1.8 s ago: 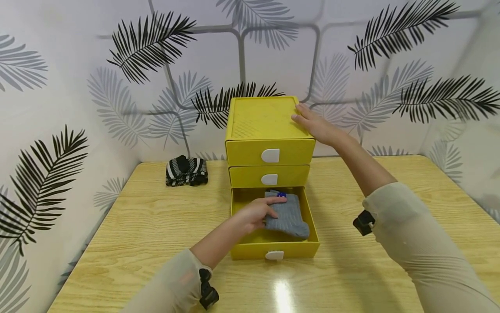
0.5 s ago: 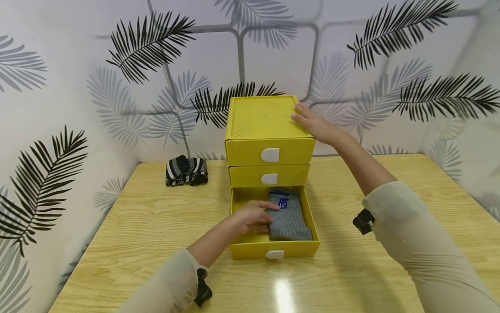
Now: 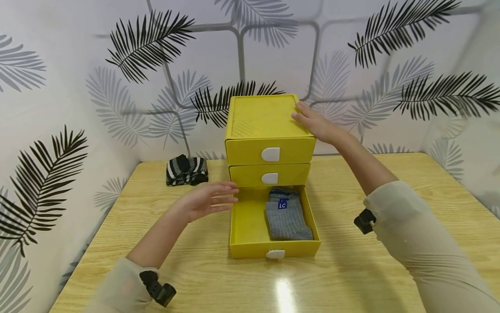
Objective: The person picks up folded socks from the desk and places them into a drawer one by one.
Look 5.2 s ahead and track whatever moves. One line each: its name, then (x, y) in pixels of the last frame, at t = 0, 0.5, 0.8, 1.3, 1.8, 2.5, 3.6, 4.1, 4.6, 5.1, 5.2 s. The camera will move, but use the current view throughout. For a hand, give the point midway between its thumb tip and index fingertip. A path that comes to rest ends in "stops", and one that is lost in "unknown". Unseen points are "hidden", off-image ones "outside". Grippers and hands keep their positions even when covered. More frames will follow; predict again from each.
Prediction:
folded black-and-white striped socks: (187, 171) (187, 171) (187, 171) (191, 170) (193, 171) (199, 187) (197, 193) (200, 196) stops
left hand: (234, 184) (191, 171) (194, 176) (197, 176) (189, 168) (198, 186) stops

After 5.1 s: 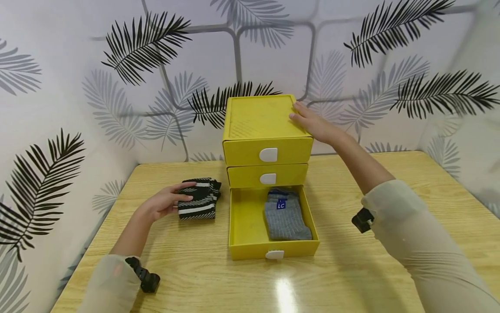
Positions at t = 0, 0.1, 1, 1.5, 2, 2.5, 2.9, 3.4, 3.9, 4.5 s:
folded black-and-white striped socks: (198, 198) (198, 199) (198, 205) (219, 213) (244, 216) (255, 214) (259, 218) (254, 216) stops
left hand: (200, 187) (199, 187) (200, 190) (219, 196) (239, 200) (251, 199) (255, 203) (250, 199) (273, 224) (284, 250)

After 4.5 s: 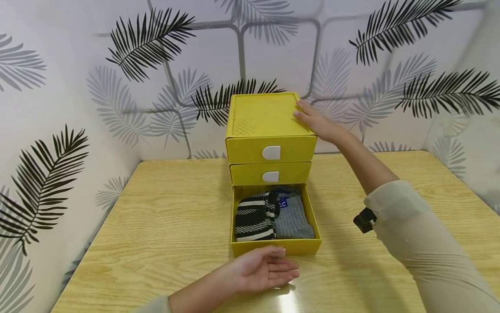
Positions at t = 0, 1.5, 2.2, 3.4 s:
folded gray socks with blue label: (292, 217) (288, 197) (286, 191) hidden
folded black-and-white striped socks: (256, 217) (253, 198) (250, 192) hidden
yellow drawer with white tab: (277, 245) (273, 216) (270, 204) (269, 192)
left hand: (286, 248) (280, 215) (278, 203) (274, 191)

